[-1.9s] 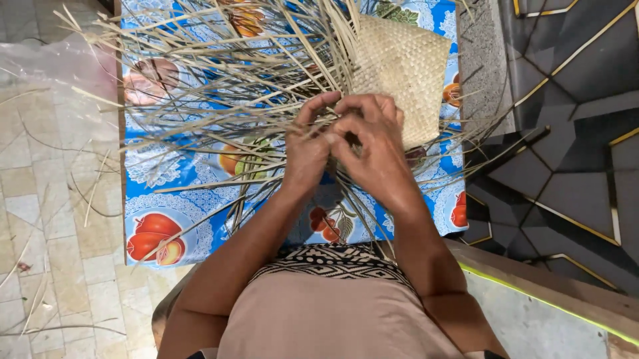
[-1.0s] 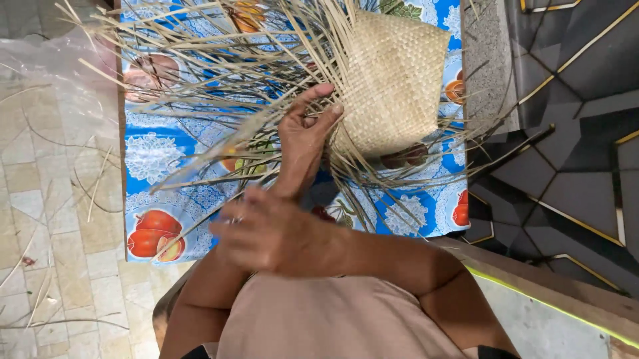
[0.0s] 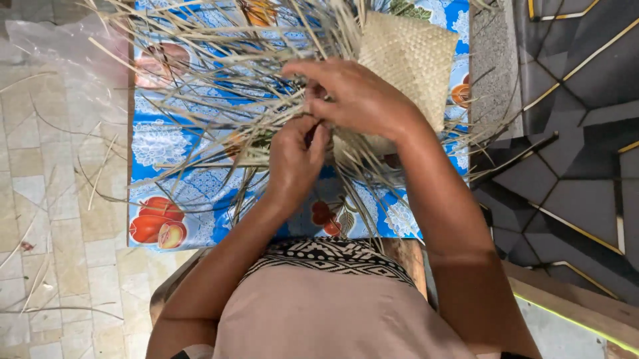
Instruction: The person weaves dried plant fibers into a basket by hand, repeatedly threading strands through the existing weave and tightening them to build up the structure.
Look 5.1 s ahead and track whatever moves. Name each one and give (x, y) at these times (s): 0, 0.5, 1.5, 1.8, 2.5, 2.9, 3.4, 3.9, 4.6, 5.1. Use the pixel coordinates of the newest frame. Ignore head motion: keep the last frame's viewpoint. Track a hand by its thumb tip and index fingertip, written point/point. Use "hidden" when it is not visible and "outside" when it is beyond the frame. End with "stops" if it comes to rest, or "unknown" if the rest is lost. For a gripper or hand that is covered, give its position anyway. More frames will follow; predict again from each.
left hand: (323, 129)/(323, 130) (331, 131)/(335, 134) (330, 132)/(339, 126) (338, 133)/(342, 123) (341, 128)/(345, 125) (334, 123)/(339, 120) (341, 124)/(343, 127) (334, 119)/(334, 114) (342, 124)/(342, 131) (337, 121)/(335, 129)
right hand: (311, 106)/(283, 75) (383, 88)/(381, 67) (343, 119)/(336, 113) (341, 117)/(338, 116) (343, 141)/(336, 138) (344, 104)/(340, 93) (347, 158)/(341, 149) (335, 105)/(329, 90) (344, 143)/(335, 140) unknown

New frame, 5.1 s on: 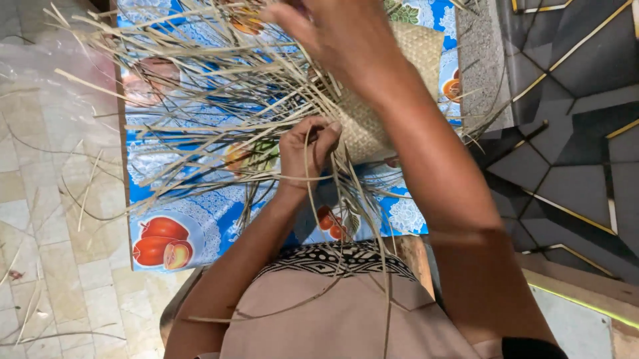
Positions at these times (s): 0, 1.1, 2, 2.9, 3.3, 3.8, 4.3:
partly woven straw basket with loose strands: (387, 90) (391, 90) (392, 111) (402, 87) (402, 85) (397, 92) (395, 89)
left hand: (338, 124)/(336, 133) (343, 128)/(339, 147) (351, 146)/(342, 163) (358, 130)/(349, 127) (353, 131)/(341, 120) (347, 122)/(336, 117) (341, 129)/(339, 123)

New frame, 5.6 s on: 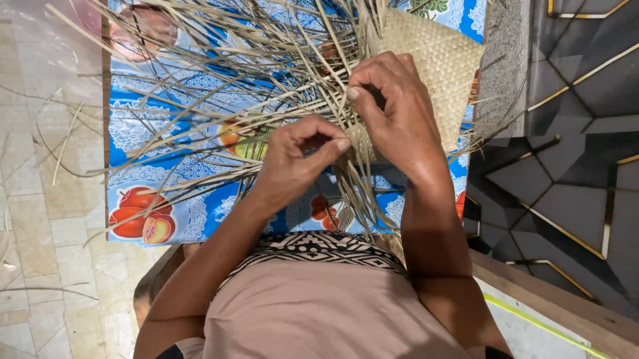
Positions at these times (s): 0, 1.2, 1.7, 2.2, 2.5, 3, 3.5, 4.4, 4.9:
left hand: (340, 135)/(342, 138) (281, 108)/(296, 98) (319, 105)/(321, 108) (341, 120)/(339, 132) (362, 124)/(362, 121) (341, 116)/(327, 103) (333, 130)/(336, 133) (338, 145)/(343, 144) (328, 141)/(338, 135)
right hand: (354, 88)/(353, 96) (396, 88)/(390, 81) (344, 134)/(340, 120) (367, 109)/(358, 113) (369, 101)/(357, 107) (548, 88)/(559, 61) (379, 103)/(367, 96) (339, 151)/(338, 142) (339, 123)/(338, 122)

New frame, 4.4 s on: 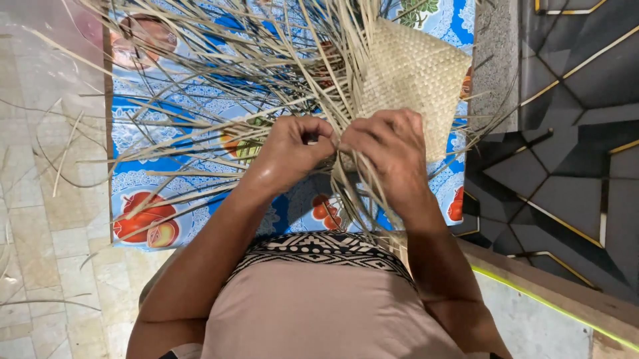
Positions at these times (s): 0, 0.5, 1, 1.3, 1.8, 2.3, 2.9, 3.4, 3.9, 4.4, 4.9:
left hand: (336, 144)/(342, 143) (326, 141)/(337, 134) (340, 140)/(345, 133) (340, 133)/(344, 131) (338, 128)/(340, 127) (339, 122)/(339, 125) (345, 133)/(343, 130) (349, 131)/(344, 125) (351, 134)/(351, 143) (347, 132)/(347, 128) (341, 129)/(344, 132)
right hand: (338, 150)/(336, 141) (337, 122)/(336, 121) (343, 123)/(337, 127) (346, 155)/(337, 150) (346, 108)/(342, 87) (352, 144)/(340, 140) (344, 115)/(340, 104) (355, 134)/(340, 129) (349, 111)/(339, 113) (343, 118)/(343, 110) (360, 121)/(355, 119)

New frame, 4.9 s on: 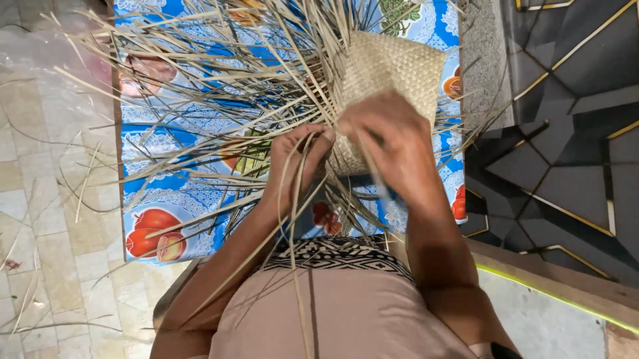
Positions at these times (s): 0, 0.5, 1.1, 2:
partly woven straw basket with loose strands: (384, 98) (389, 97) (389, 103) (374, 74)
left hand: (331, 136)/(335, 139) (347, 119)/(340, 125) (217, 67)/(228, 67) (348, 119)/(344, 116)
right hand: (344, 126)/(340, 125) (318, 198)/(316, 179) (451, 169)/(493, 151) outside/(422, 5)

